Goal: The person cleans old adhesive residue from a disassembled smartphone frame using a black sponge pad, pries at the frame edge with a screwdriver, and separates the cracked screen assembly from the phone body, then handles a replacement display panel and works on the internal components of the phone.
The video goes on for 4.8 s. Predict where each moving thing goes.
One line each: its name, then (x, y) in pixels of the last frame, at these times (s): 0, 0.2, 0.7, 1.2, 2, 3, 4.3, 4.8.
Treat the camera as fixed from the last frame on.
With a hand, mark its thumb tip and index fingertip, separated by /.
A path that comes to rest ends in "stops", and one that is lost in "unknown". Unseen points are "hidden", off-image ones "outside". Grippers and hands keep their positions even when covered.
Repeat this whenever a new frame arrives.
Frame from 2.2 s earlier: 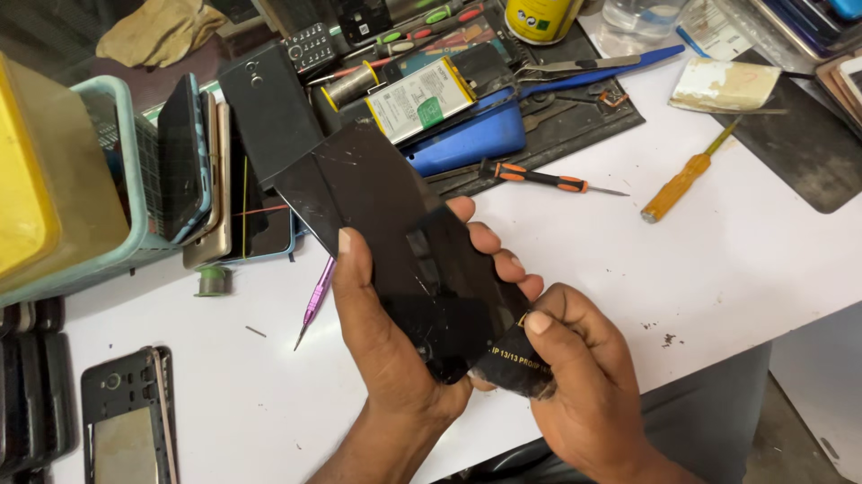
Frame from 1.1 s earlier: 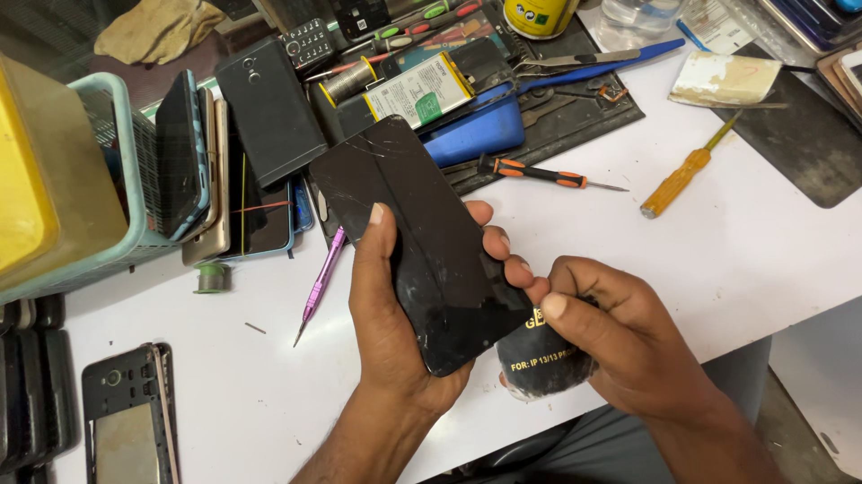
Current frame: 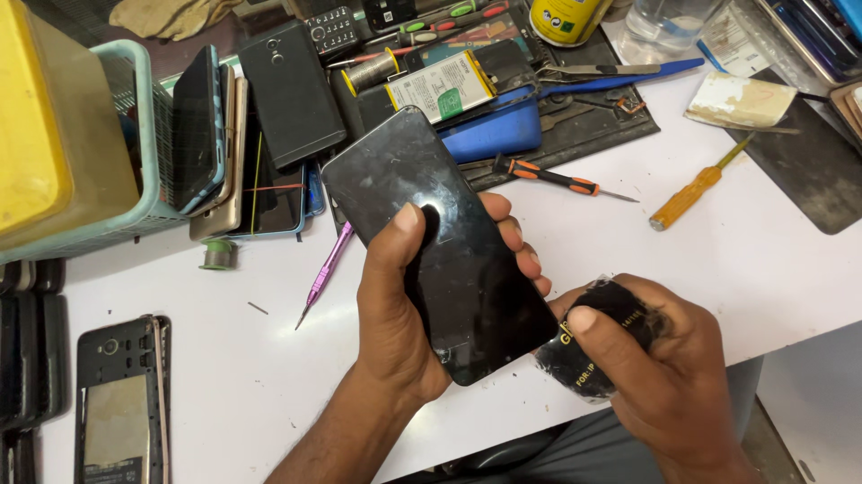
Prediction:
cracked black smartphone: (439, 246) (536, 227) (502, 161) (622, 194) (611, 156) (643, 179) (622, 175) (655, 193)
thin black plastic card: (599, 336) (671, 312) (650, 136) outside (761, 54) (746, 104) (729, 109) (752, 141)
left hand: (401, 208)/(498, 206) (516, 198)/(586, 195) (579, 141)/(534, 79) (621, 146)/(641, 144) (686, 162)/(567, 69) (703, 189)/(596, 86) (710, 153)/(617, 92) (747, 189)/(617, 89)
right hand: (580, 317)/(562, 315) (648, 292)/(631, 295) (616, 186)/(588, 165) (686, 50)/(658, 59) (720, 83)/(688, 90) (724, 125)/(687, 139) (699, 137)/(660, 150) (717, 171)/(686, 191)

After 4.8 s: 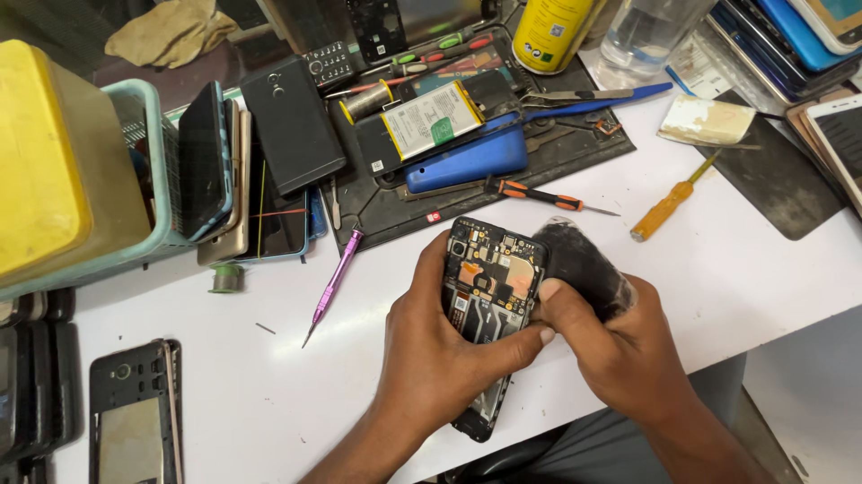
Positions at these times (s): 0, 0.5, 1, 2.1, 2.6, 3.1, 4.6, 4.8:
cracked black smartphone: (488, 327) (516, 353) (537, 371) (551, 415) (529, 439) (518, 458) (418, 454) (400, 438)
thin black plastic card: (579, 269) (620, 276) (653, 301) (654, 338) (633, 414) (638, 480) outside outside
left hand: (542, 333)/(470, 235) (571, 383)/(502, 250) (592, 403)/(522, 264) (609, 387)/(556, 296) (602, 390)/(524, 351) (588, 396)/(512, 357) (445, 381)/(416, 324) (387, 359)/(393, 317)
right hand: (553, 293)/(536, 303) (582, 291)/(567, 300) (614, 329)/(585, 323) (614, 380)/(577, 369) (600, 459)/(580, 464) outside outside outside

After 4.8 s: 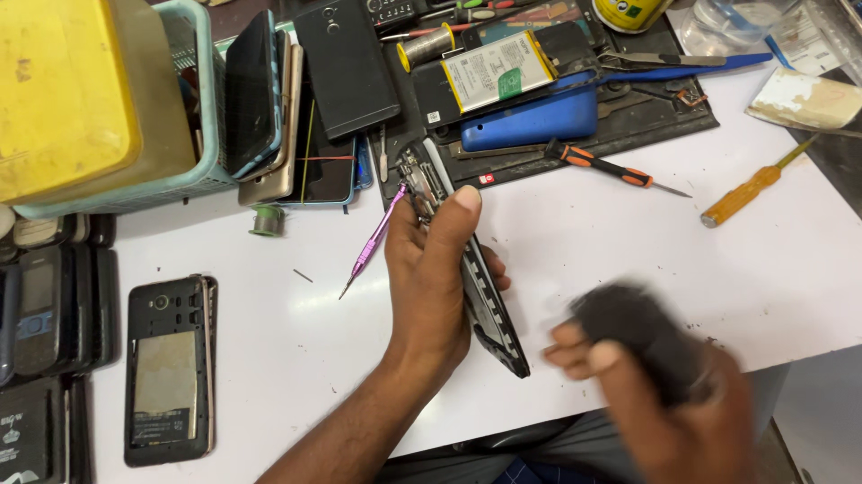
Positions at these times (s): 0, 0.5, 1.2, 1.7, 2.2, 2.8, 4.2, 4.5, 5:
cracked black smartphone: (465, 258) (502, 279) (529, 295) (536, 276) (521, 241) (514, 236) (503, 219) (505, 228) (501, 235)
thin black plastic card: (642, 340) (544, 160) stops
left hand: (471, 199)/(462, 198) (514, 218)/(511, 218) (563, 250)/(559, 207) (578, 276)/(577, 211) (524, 271)/(579, 213) (506, 288)/(570, 214) (460, 246)/(544, 206) (490, 278)/(539, 198) (482, 279)/(534, 210)
right hand: (610, 341)/(584, 318) (631, 206)/(679, 166) (561, 194)/(543, 149) (620, 201)/(588, 152) (575, 231)/(572, 163) (571, 233)/(590, 169) (555, 223)/(571, 190) (566, 224)/(577, 205) (563, 230)/(572, 210)

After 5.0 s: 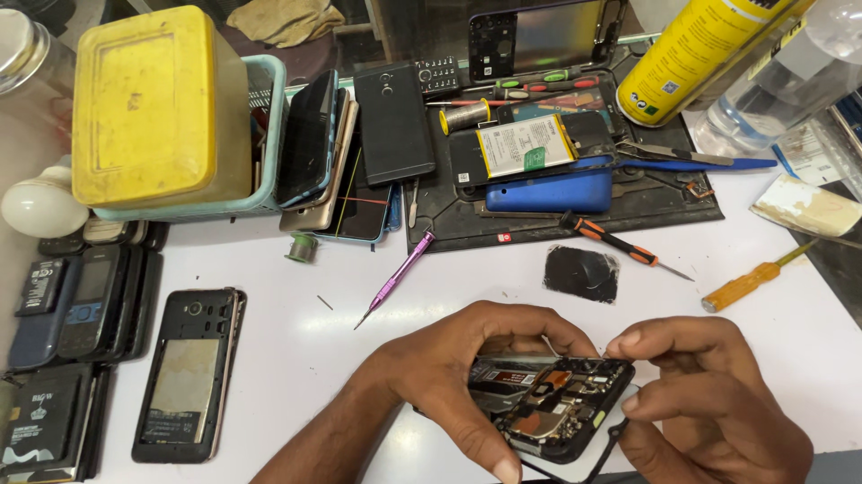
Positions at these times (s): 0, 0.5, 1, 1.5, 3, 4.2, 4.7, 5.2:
cracked black smartphone: (539, 406) (543, 415) (525, 375) (504, 379) (502, 321) (491, 310) (495, 329) (497, 336)
left hand: (514, 483)/(579, 373) outside/(578, 375) (481, 408)/(581, 351) (485, 356)/(580, 353) (501, 275)/(513, 256) (482, 263)/(491, 251) (506, 285)/(491, 253) (519, 302)/(491, 254)
right hand: (615, 416)/(630, 397) (625, 428)/(638, 412) (609, 380)/(624, 346) (613, 348)/(628, 316) (519, 394)/(514, 351) (547, 427)/(531, 390) (546, 449)/(524, 406) (542, 456)/(524, 428)

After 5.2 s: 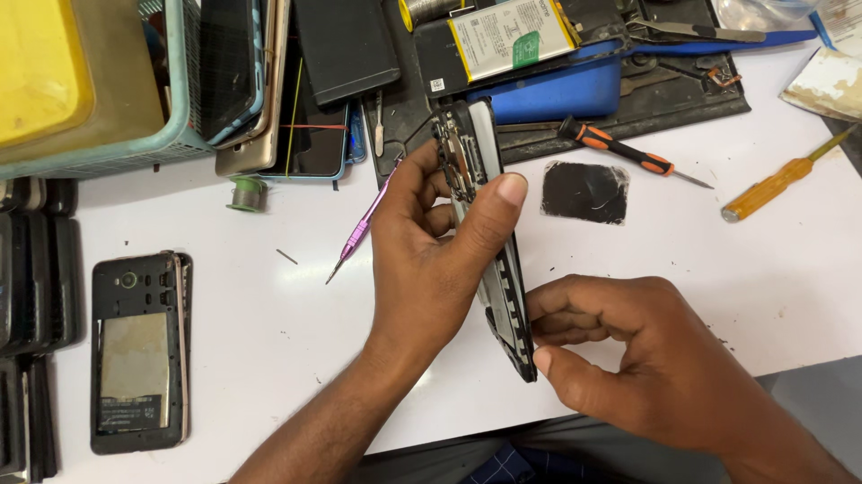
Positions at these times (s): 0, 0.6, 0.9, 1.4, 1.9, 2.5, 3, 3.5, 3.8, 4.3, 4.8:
cracked black smartphone: (488, 239) (492, 247) (496, 242) (500, 216) (505, 179) (473, 188) (464, 179) (444, 178) (457, 180) (520, 227) (539, 251)
thin black plastic card: (585, 192) (585, 192) (585, 192) (585, 192) (585, 192) (585, 192) (569, 184) (635, 177) (628, 226) (683, 172) (696, 155)
orange and black screwdriver: (626, 151) (626, 151) (626, 151) (626, 151) (626, 151) (626, 151) (596, 139) (587, 132) stops
left hand: (513, 188)/(473, 145) (527, 204)/(474, 146) (525, 205)/(473, 143) (550, 225)/(495, 148) (549, 247)/(505, 156) (519, 221)/(495, 143) (508, 221)/(484, 134) (491, 216)/(468, 125) (512, 231)/(494, 125) (532, 314)/(560, 183) (509, 359)/(578, 223)
right hand: (545, 363)/(523, 338) (547, 365)/(528, 334) (545, 366)/(536, 337) (550, 325)/(545, 285) (560, 295)/(545, 247) (600, 218)/(612, 169) (565, 218)/(581, 168) (641, 166)/(628, 174) (620, 246)/(618, 227) (675, 194)/(683, 169) (686, 162)/(707, 140)

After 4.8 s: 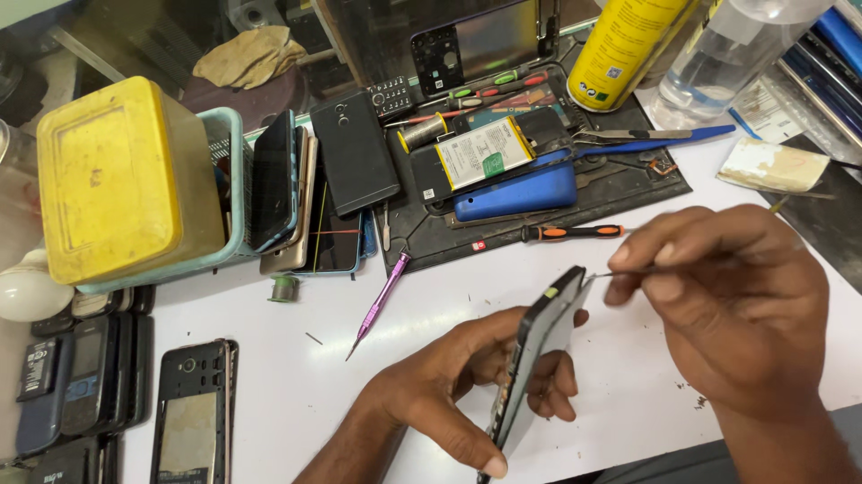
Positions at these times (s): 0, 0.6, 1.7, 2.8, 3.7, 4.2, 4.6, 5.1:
cracked black smartphone: (531, 360) (519, 324) (531, 340) (519, 330) (518, 330) (524, 330) stops
thin black plastic card: (660, 270) (600, 223) (688, 322) (656, 343) (641, 345) (666, 301) (661, 286) (670, 256)
left hand: outside/(571, 326) (503, 366)/(560, 318) (480, 325)/(566, 342) (460, 305)/(558, 345) (472, 308)/(557, 346) (480, 304)/(556, 347) (486, 304)/(558, 348) (481, 302)/(563, 350)
right hand: (653, 275)/(668, 255) (579, 241)/(575, 238) (629, 323)/(626, 289) (618, 347)/(616, 305) (616, 357)/(618, 298) (610, 305)/(611, 290) (617, 311)/(609, 300) (638, 294)/(621, 289)

